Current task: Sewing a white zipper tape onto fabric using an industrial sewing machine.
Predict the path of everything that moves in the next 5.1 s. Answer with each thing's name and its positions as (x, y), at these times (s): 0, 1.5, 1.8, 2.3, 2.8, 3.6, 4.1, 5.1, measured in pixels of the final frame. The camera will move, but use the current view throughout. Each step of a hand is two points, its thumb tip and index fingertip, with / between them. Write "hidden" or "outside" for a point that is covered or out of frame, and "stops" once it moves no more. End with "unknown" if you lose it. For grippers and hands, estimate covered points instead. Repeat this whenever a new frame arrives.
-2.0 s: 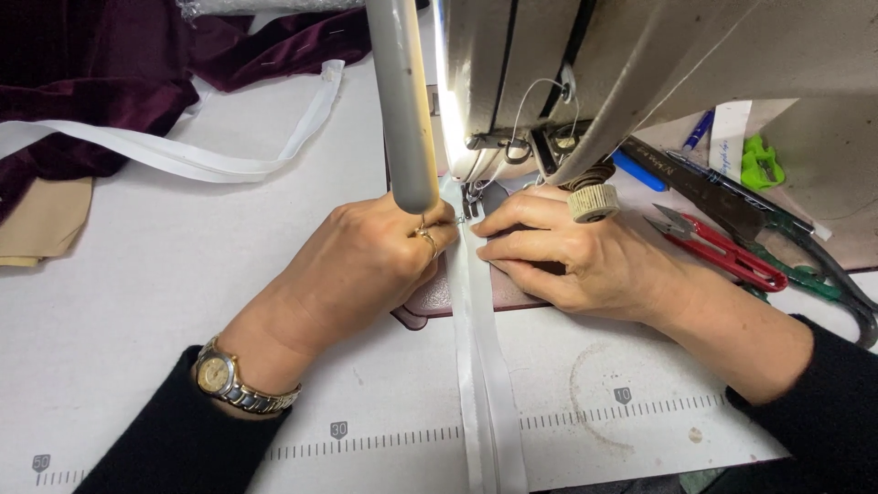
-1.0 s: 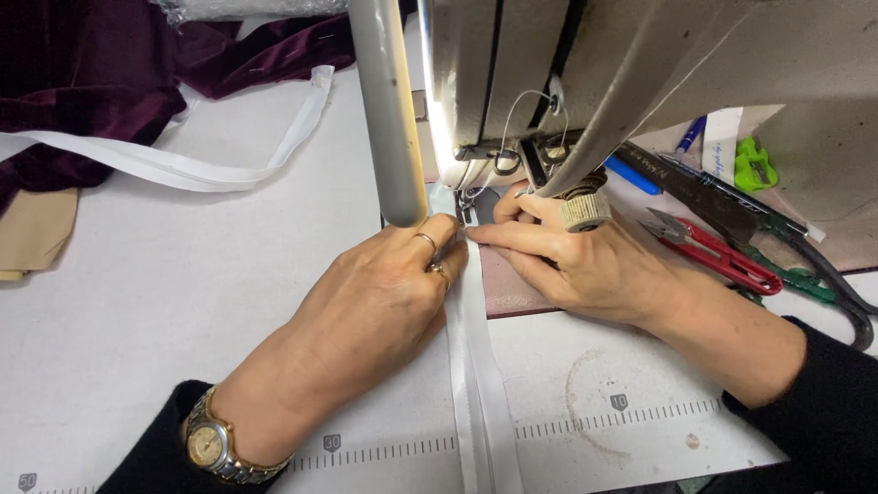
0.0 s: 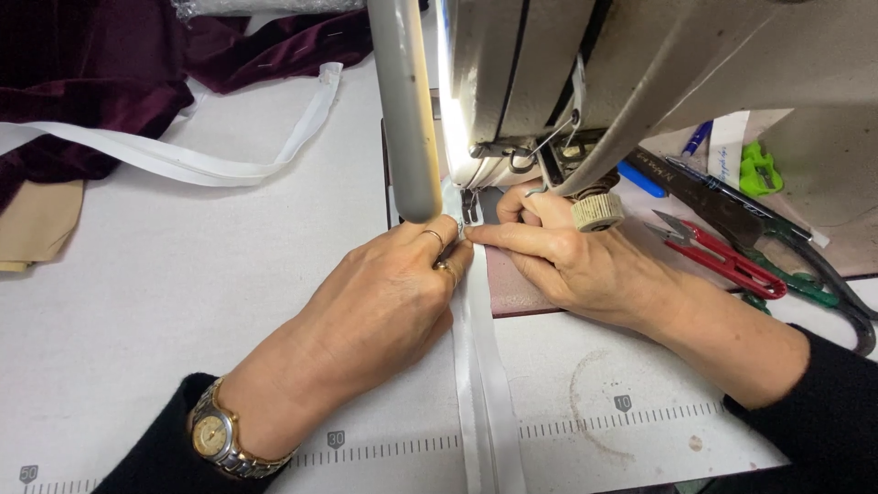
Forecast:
left hand: (447, 275)/(450, 265) (438, 283)/(454, 259) (440, 285)/(457, 256) (443, 282)/(461, 241) (443, 280)/(437, 271) (466, 257)/(459, 241) (452, 259)/(446, 250) (456, 264)/(453, 265)
right hand: (510, 246)/(468, 232) (506, 246)/(474, 227) (505, 246)/(475, 230) (510, 244)/(477, 227) (497, 259)/(469, 248) (494, 255)/(470, 249) (505, 252)/(472, 243) (501, 257)/(475, 256)

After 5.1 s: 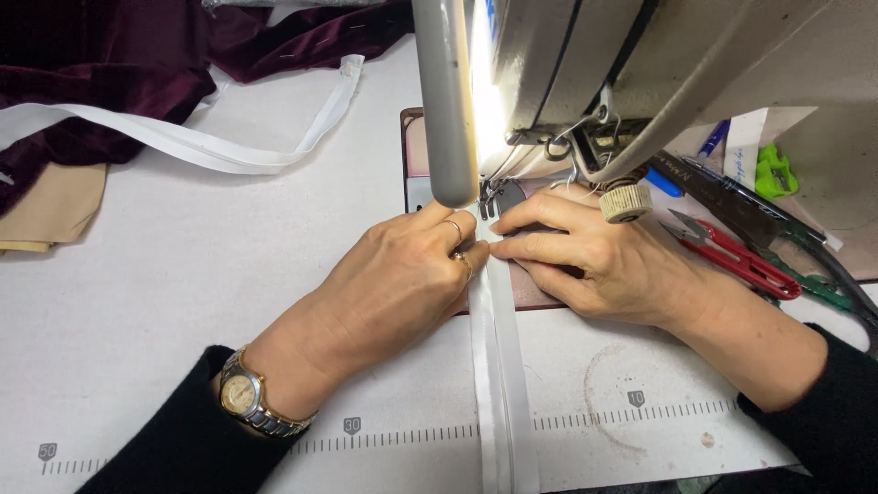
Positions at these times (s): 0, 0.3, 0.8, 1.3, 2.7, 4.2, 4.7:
left hand: (473, 256)/(470, 257) (477, 247)/(479, 248) (474, 278)/(462, 259) (475, 287)/(472, 267) (480, 275)/(472, 259) (487, 279)/(475, 242) (500, 274)/(475, 241)
right hand: (520, 250)/(493, 248) (520, 247)/(494, 245) (523, 245)/(496, 240) (518, 266)/(499, 260) (537, 283)/(499, 287) (535, 278)/(501, 277) (528, 279)/(488, 278)

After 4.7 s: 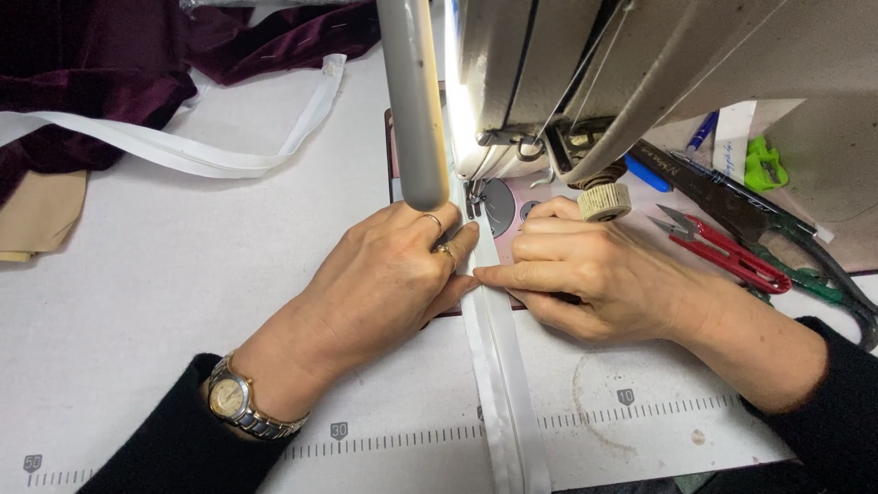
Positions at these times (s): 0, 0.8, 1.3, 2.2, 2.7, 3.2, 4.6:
left hand: (486, 275)/(460, 242) (470, 249)/(450, 258) (473, 295)/(469, 231) (467, 260)/(452, 268) (461, 277)/(468, 269) (465, 263)/(475, 251) (461, 251)/(464, 246)
right hand: (512, 281)/(472, 280) (505, 274)/(476, 262) (515, 284)/(491, 273) (519, 287)/(488, 282) (513, 290)/(487, 290) (515, 292)/(487, 290) (501, 267)/(475, 257)

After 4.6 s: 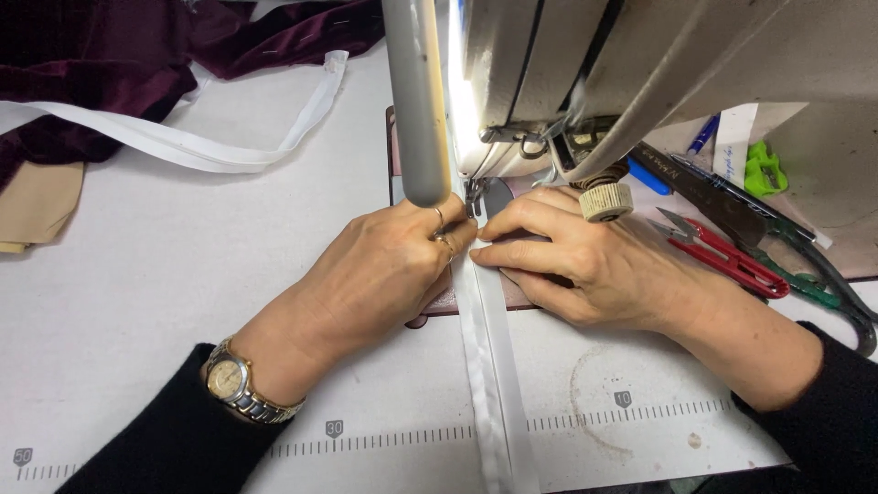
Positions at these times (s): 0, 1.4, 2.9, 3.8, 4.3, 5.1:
left hand: (461, 248)/(464, 244) (467, 282)/(447, 272) (477, 268)/(456, 272) (468, 244)/(456, 251) (469, 289)/(465, 245) (470, 271)/(475, 254)
right hand: (502, 266)/(475, 255) (520, 290)/(485, 293) (517, 286)/(482, 290) (522, 264)/(488, 262) (520, 294)/(490, 299) (515, 296)/(480, 297)

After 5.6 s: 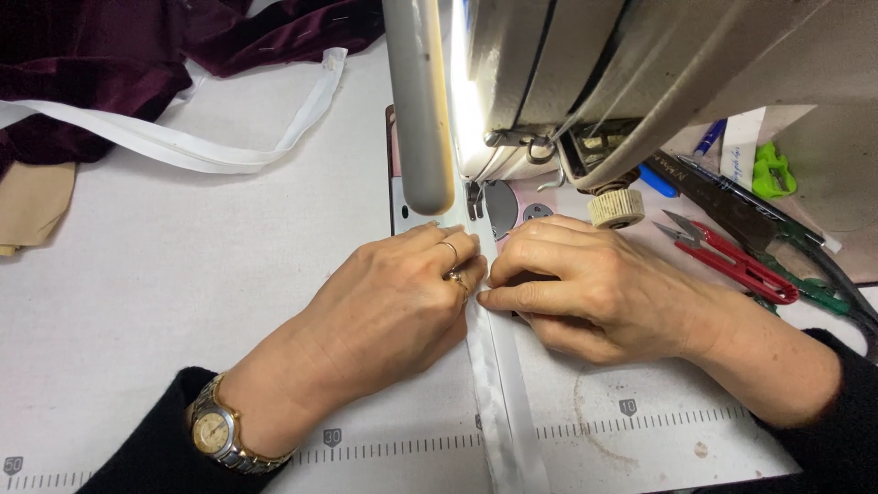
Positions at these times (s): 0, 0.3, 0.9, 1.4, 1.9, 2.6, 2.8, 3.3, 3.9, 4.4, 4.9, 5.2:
left hand: (473, 285)/(467, 283) (468, 275)/(463, 266) (469, 286)/(474, 238) (469, 273)/(446, 277) (480, 264)/(461, 272) (470, 256)/(457, 264) (460, 245)/(457, 248) (471, 285)/(471, 233) (481, 270)/(447, 272) (481, 255)/(449, 275) (463, 241)/(448, 254) (469, 284)/(467, 229)
right hand: (518, 301)/(487, 303) (516, 284)/(479, 283) (520, 271)/(496, 265) (527, 296)/(490, 299) (518, 300)/(485, 300) (517, 279)/(478, 276) (495, 288)/(474, 260) (534, 296)/(496, 294) (526, 299)/(488, 298) (518, 299)/(488, 301) (502, 277)/(475, 267) (524, 276)/(500, 274)

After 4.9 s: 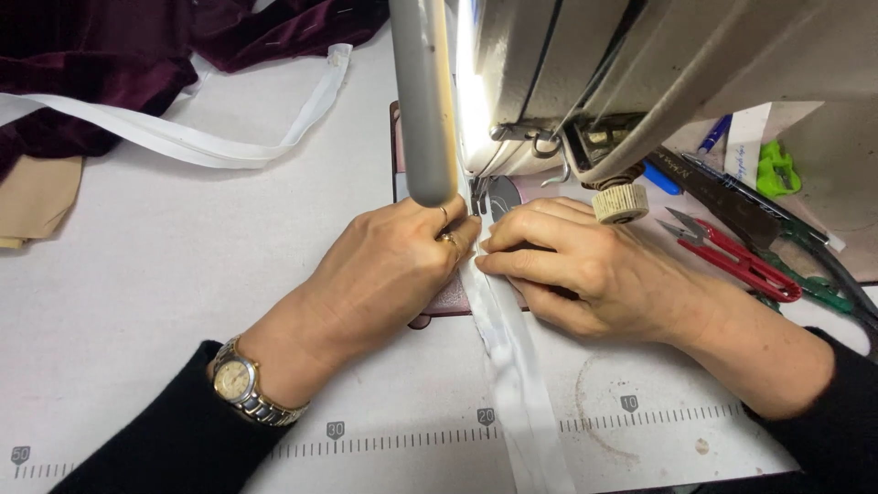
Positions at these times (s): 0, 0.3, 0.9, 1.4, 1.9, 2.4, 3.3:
left hand: (466, 236)/(450, 248) (471, 279)/(470, 224) (474, 260)/(441, 271) (470, 276)/(441, 255) (474, 279)/(454, 270) (481, 276)/(476, 250) (472, 249)/(463, 233)
right hand: (504, 271)/(477, 261) (526, 271)/(502, 268) (533, 304)/(496, 304) (516, 270)/(486, 257) (517, 283)/(489, 271) (526, 290)/(490, 282) (508, 270)/(479, 259)

